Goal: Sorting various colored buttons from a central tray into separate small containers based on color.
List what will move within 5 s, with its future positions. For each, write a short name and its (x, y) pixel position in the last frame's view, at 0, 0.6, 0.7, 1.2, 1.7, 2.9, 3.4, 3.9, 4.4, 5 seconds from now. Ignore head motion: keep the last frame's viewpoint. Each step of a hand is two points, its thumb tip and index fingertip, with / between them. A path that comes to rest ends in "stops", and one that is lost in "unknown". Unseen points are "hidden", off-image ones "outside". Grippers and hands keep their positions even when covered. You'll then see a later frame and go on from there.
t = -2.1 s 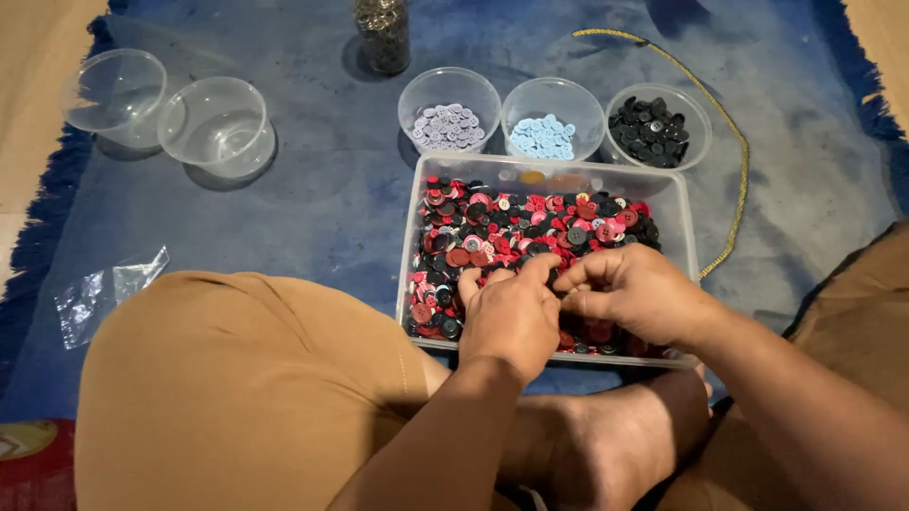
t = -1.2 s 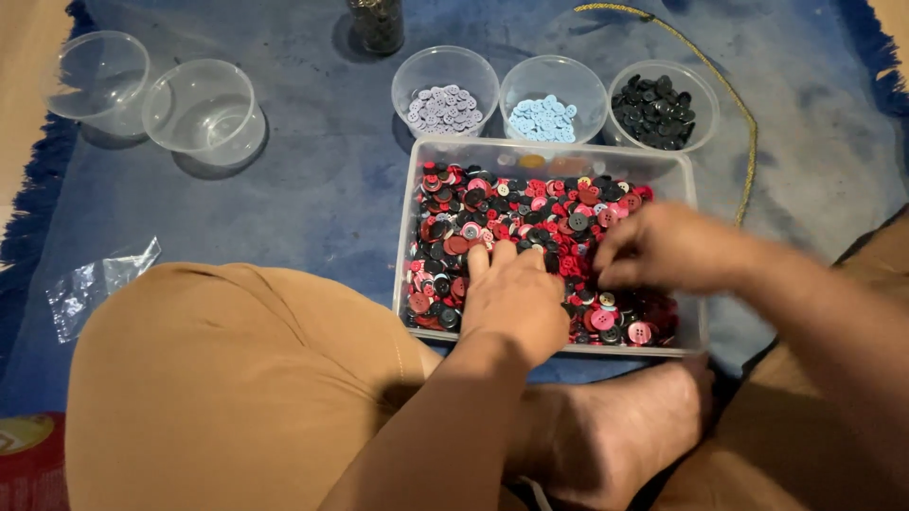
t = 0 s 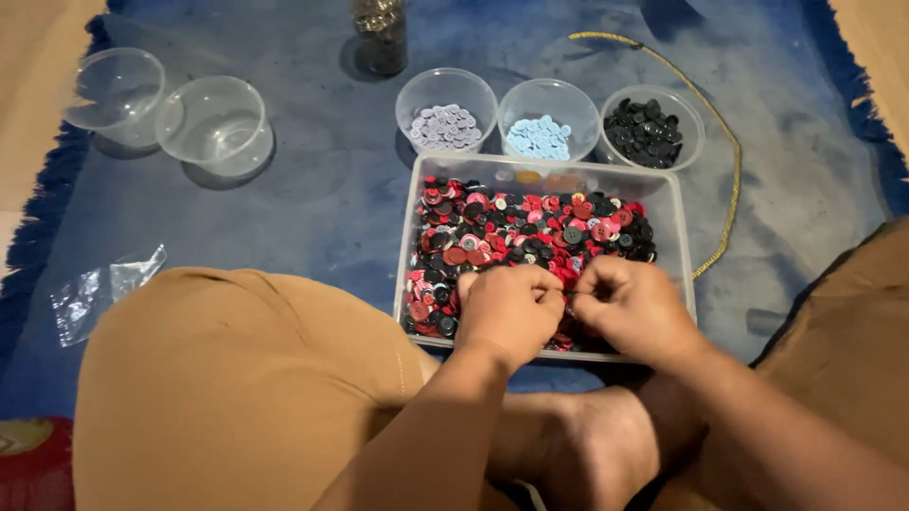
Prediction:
left hand: (553, 296)/(559, 293) (545, 305)/(553, 291) (545, 304)/(553, 291) (544, 294)/(546, 290) (543, 308)/(546, 293) (546, 303)/(547, 304) (550, 302)/(551, 293) (550, 303)/(552, 293) (556, 291)/(547, 275) (547, 286)/(550, 297)
right hand: (582, 306)/(579, 303) (589, 300)/(577, 296) (583, 303)/(576, 298) (566, 300)/(557, 296) (668, 159)/(674, 143) (658, 194)/(652, 186) (596, 279)/(601, 279) (622, 243)/(603, 233) (566, 303)/(559, 290) (565, 299)/(554, 287)

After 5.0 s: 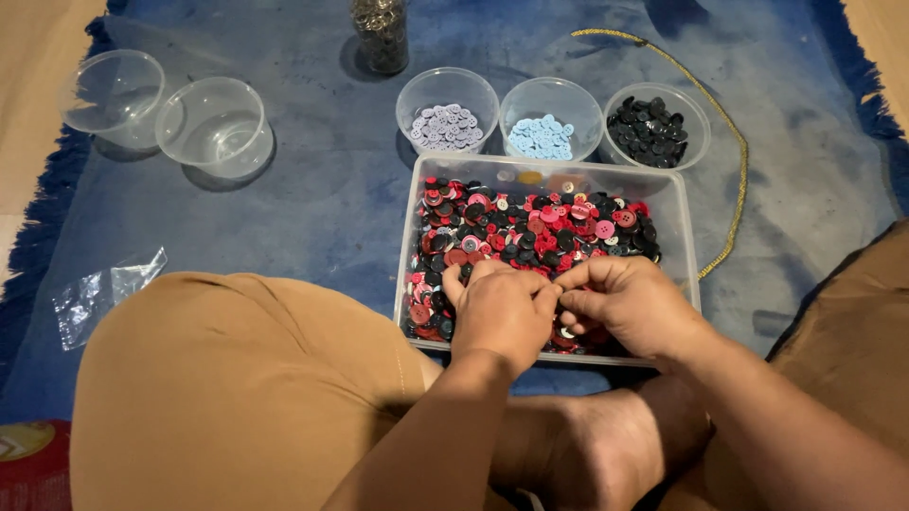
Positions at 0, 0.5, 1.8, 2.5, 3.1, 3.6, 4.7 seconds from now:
small bunch of black buttons: hidden hidden hidden hidden (585, 276) (558, 286) (571, 282)
left hand: (547, 288)/(550, 298) (547, 289)/(549, 303) (548, 291)/(543, 280) (546, 284)/(542, 297) (547, 282)/(550, 280) (558, 292)/(555, 286) (568, 294)/(550, 281)
right hand: (566, 300)/(554, 288) (565, 297)/(557, 285) (598, 264)/(581, 245) (566, 297)/(542, 282) (610, 277)/(575, 252) (572, 291)/(555, 275) (579, 257)/(564, 256)

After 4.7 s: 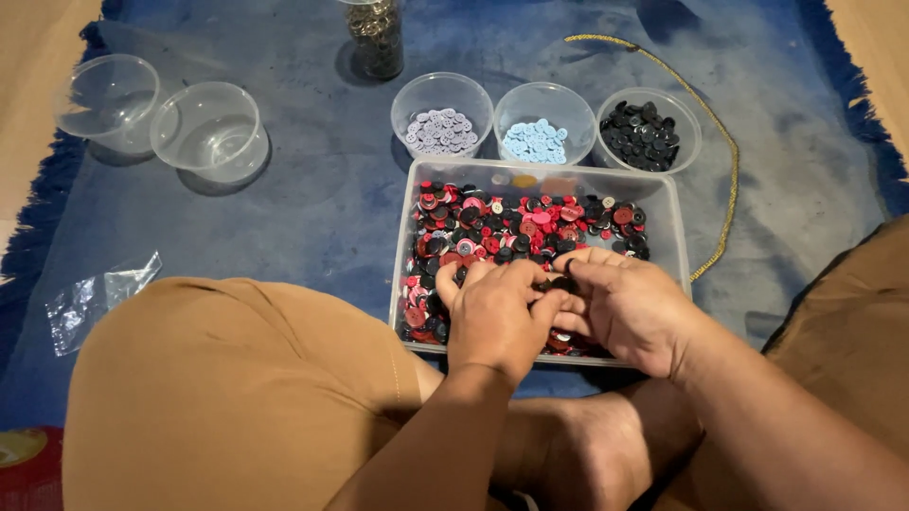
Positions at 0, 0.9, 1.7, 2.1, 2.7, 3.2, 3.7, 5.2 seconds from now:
left hand: (560, 295)/(542, 282) (521, 301)/(522, 302) (522, 282)/(528, 291) (542, 292)/(544, 292) (541, 290)/(546, 303) (548, 303)/(538, 284) (545, 300)/(539, 285) (537, 303)/(533, 292)
right hand: (570, 258)/(555, 257) (653, 182)/(649, 178) (593, 267)/(583, 265) (563, 295)/(558, 294) (576, 301)/(566, 305) (677, 143)/(669, 141) (577, 252)/(569, 240) (662, 148)/(670, 126)

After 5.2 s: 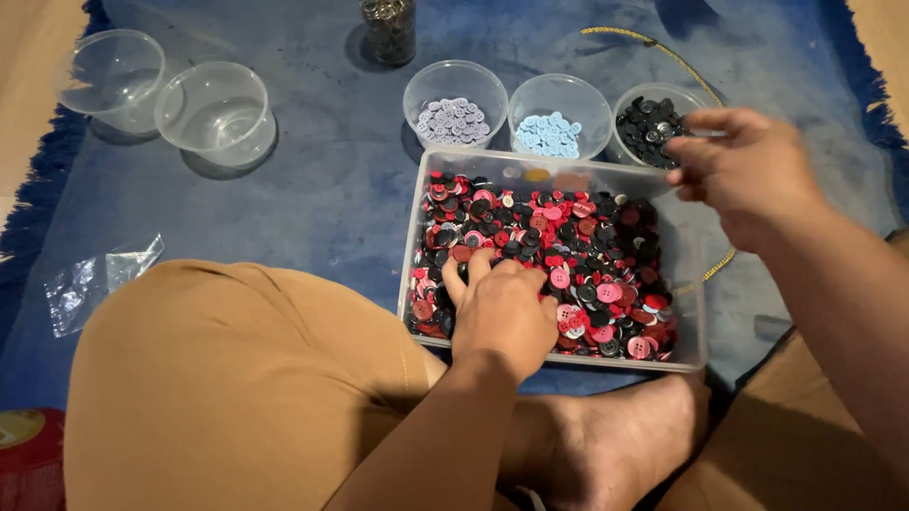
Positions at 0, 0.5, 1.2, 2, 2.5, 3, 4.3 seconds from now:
left hand: (548, 299)/(543, 288) (543, 298)/(536, 290) (546, 299)/(536, 278) (547, 298)/(537, 283) (548, 300)/(539, 282) (568, 296)/(557, 289) (543, 293)/(544, 311)
right hand: (682, 144)/(691, 121) (593, 252)/(591, 246) (600, 247)/(608, 235) (595, 253)/(586, 249) (574, 259)/(562, 251) (584, 286)/(577, 291) (602, 294)/(599, 285)

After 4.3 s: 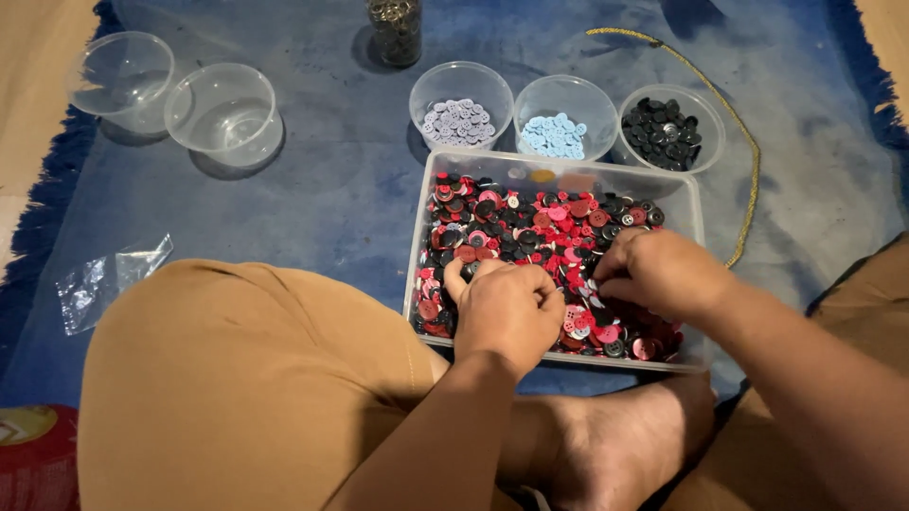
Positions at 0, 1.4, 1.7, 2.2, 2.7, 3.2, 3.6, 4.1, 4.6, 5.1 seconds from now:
left hand: (548, 292)/(549, 309) (551, 250)/(546, 263) (472, 98)/(466, 115) (580, 268)/(586, 274) (582, 267)/(585, 279) (573, 280)/(578, 298) (571, 269)/(577, 277) (578, 284)/(573, 297) (462, 98)/(458, 90) (538, 266)/(537, 246)
right hand: (606, 292)/(603, 284) (584, 268)/(569, 263) (662, 239)/(652, 227) (618, 288)/(612, 279) (623, 275)/(613, 271) (603, 294)/(589, 284) (618, 258)/(619, 269) (602, 282)/(588, 281) (620, 259)/(609, 249) (579, 238)/(570, 227)

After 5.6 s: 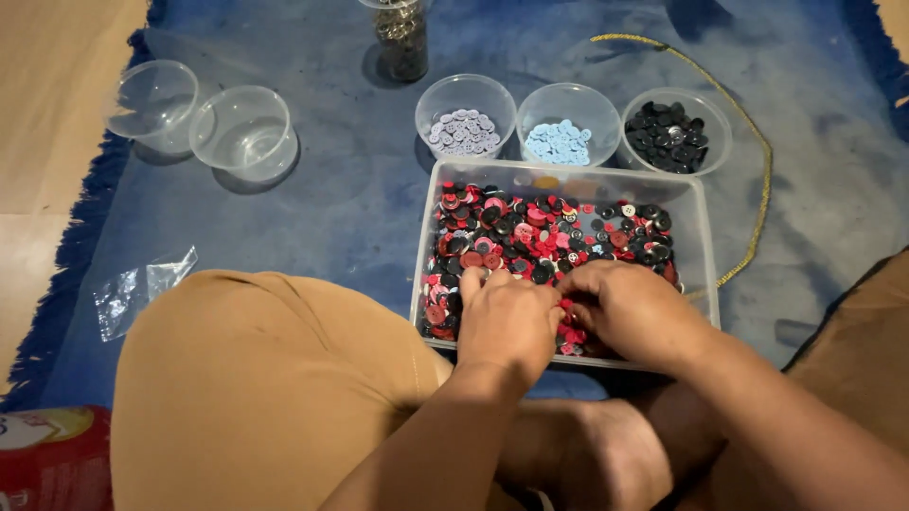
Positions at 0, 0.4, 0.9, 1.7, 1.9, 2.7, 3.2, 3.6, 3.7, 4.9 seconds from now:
black button: hidden hidden hidden hidden hidden hidden hidden (642, 235) (623, 262) hidden
left hand: (555, 309)/(551, 313) (565, 292)/(560, 271) (559, 292)/(561, 286) (557, 297)/(559, 299) (559, 309)/(561, 319) (558, 316)/(561, 309) (553, 320)/(564, 314) (544, 307)/(558, 312) (548, 300)/(555, 293) (549, 310)/(557, 292)
right hand: (576, 311)/(564, 302) (573, 287)/(563, 287) (583, 290)/(574, 283) (573, 285)/(569, 283) (571, 299)/(570, 295) (656, 218)/(643, 209) (607, 296)/(610, 291) (653, 243)/(651, 229) (649, 255)/(634, 249) (702, 160)/(691, 146)

